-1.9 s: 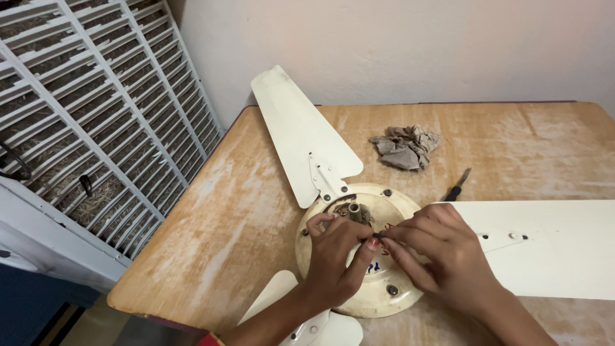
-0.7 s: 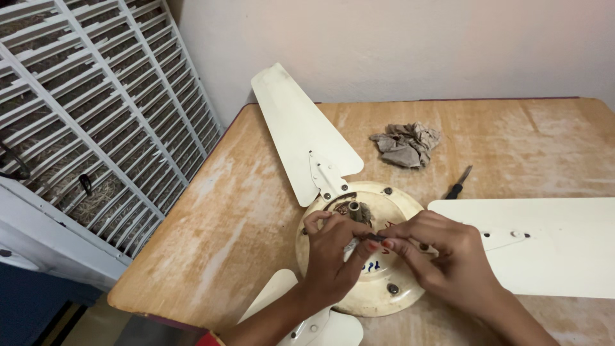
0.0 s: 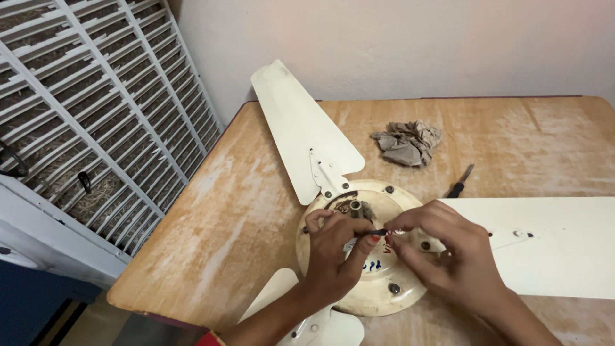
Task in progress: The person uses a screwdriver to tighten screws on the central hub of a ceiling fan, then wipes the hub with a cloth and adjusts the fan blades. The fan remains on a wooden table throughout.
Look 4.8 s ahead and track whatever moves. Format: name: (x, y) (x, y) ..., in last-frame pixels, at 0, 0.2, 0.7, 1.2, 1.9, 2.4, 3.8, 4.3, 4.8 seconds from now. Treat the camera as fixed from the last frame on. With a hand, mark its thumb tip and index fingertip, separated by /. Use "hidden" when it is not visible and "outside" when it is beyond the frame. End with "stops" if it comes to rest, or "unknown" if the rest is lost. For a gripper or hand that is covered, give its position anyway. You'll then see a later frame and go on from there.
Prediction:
piece of black electrical tape: (379, 232) (379, 232) (377, 233) (380, 234) (384, 238) (381, 238) (387, 245) (416, 218) (391, 227)
left hand: (376, 237)/(371, 234) (374, 236)/(374, 232) (376, 236)/(375, 234) (377, 241)/(374, 238) (374, 243)/(371, 241) (382, 244)/(376, 243) (385, 254)/(379, 253) (366, 262)/(378, 234) (364, 245)/(369, 236)
right hand: (397, 242)/(396, 228) (390, 246)/(390, 231) (388, 249)/(390, 231) (387, 242)/(393, 225) (394, 231)/(386, 240) (394, 239)/(390, 244) (393, 246)/(393, 254) (425, 210)/(427, 202) (405, 233)/(389, 212)

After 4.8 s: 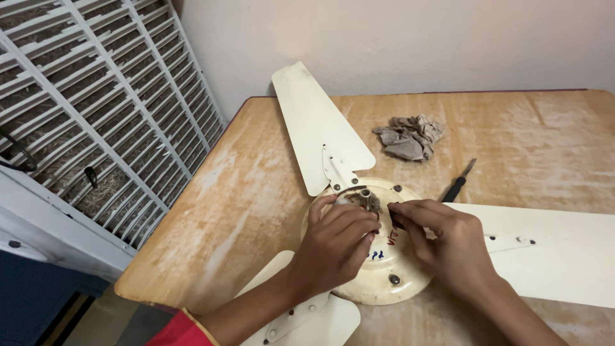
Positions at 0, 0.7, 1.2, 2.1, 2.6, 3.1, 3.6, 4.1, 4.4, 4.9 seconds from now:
piece of black electrical tape: (396, 220) (395, 227) (396, 228) (397, 224) (397, 224) (399, 220) (407, 228) (401, 227) (402, 227) (396, 225)
left hand: (370, 238)/(374, 229) (376, 232)/(382, 233) (388, 226)/(392, 227) (390, 221)/(391, 212) (396, 218)/(393, 202) (392, 213)/(391, 213) (397, 234)/(393, 231) (392, 225)/(394, 220) (394, 224)/(388, 222) (393, 227)/(391, 216)
right hand: (410, 226)/(394, 205) (398, 236)/(383, 210) (395, 237)/(392, 191) (405, 227)/(406, 187) (409, 226)/(409, 183) (402, 222)/(406, 185) (406, 214)/(407, 188) (407, 216)/(419, 179) (410, 217)/(425, 179) (407, 219)/(428, 174)

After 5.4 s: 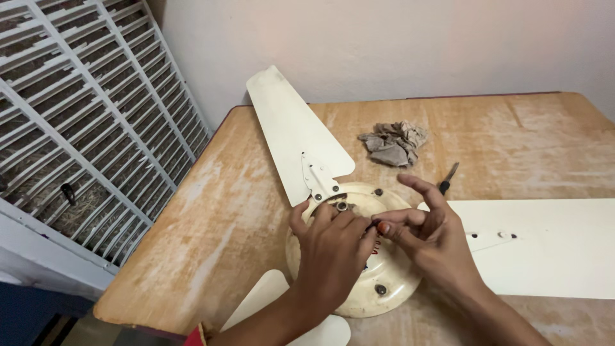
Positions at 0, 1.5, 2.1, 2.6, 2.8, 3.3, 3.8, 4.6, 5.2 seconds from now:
piece of black electrical tape: (376, 226) (377, 227) (380, 226) (376, 231) (377, 237) (376, 238) (381, 239) (374, 241) (378, 248)
left hand: (373, 232)/(367, 229) (368, 230)/(362, 227) (370, 231)/(365, 226) (364, 236)/(366, 230) (359, 237)/(369, 226) (363, 234)/(364, 228) (366, 237)/(369, 226) (356, 235)/(360, 231) (355, 240)/(362, 235)
right hand: (384, 225)/(401, 177) (393, 235)/(386, 228) (384, 234)/(380, 226) (389, 246)/(385, 247) (395, 252)/(371, 233) (389, 229)/(379, 213) (387, 228)/(380, 226) (408, 236)/(391, 213) (392, 249)/(375, 238)

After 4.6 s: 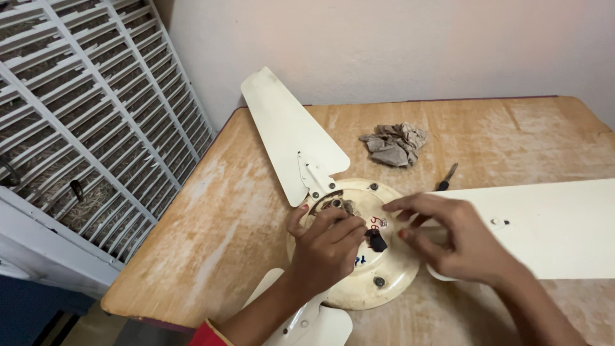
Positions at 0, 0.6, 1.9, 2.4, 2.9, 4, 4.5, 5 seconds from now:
left hand: (358, 234)/(362, 230) (357, 239)/(363, 234) (356, 239)/(356, 239) (361, 239)/(360, 240) (358, 240)/(361, 237) (358, 238)/(358, 238) (355, 237)/(353, 239) (354, 237)/(353, 236)
right hand: (408, 235)/(393, 213) (393, 248)/(377, 236) (376, 238)/(373, 232) (386, 227)/(386, 206) (394, 238)/(368, 223) (383, 234)/(381, 222) (381, 238)/(388, 233) (385, 244)/(387, 244)

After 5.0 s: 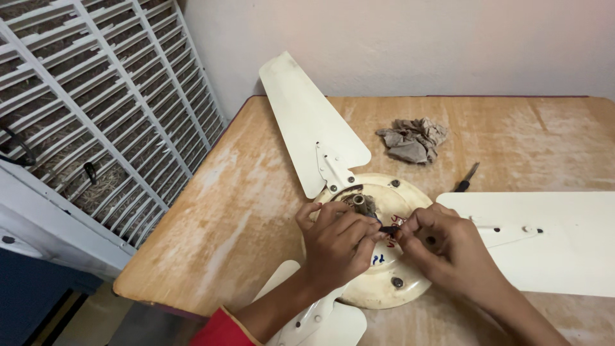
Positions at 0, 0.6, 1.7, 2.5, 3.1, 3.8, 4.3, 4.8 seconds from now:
left hand: (374, 231)/(372, 230) (369, 231)/(371, 237) (392, 239)/(388, 218) (377, 230)/(375, 229) (380, 230)/(383, 221) (382, 230)/(381, 226) (383, 235)/(382, 230) (383, 236)/(381, 231)
right hand: (406, 240)/(408, 239) (419, 229)/(411, 214) (409, 226)/(408, 223) (404, 235)/(403, 239) (407, 231)/(405, 241) (434, 222)/(423, 209) (409, 241)/(393, 220) (401, 237)/(401, 229)

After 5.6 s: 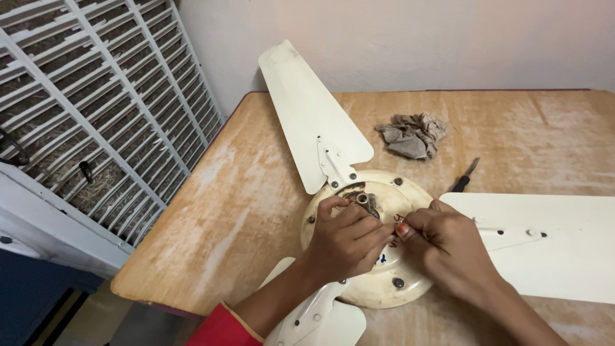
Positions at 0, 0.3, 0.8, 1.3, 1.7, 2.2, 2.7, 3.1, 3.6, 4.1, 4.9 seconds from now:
left hand: (387, 236)/(389, 229) (393, 244)/(387, 230) (383, 234)/(385, 227) (387, 235)/(384, 226) (388, 239)/(387, 234) (393, 238)/(390, 220) (394, 240)/(389, 234) (381, 229)/(380, 226) (383, 229)/(385, 224) (388, 232)/(384, 228) (370, 230)/(380, 221)
right hand: (403, 229)/(406, 237) (403, 230)/(403, 238) (421, 239)/(410, 223) (414, 244)/(403, 228) (411, 246)/(406, 235) (407, 243)/(403, 231) (407, 241)/(403, 234) (432, 234)/(423, 212) (408, 243)/(393, 221) (412, 244)/(401, 229) (404, 237)/(405, 221)

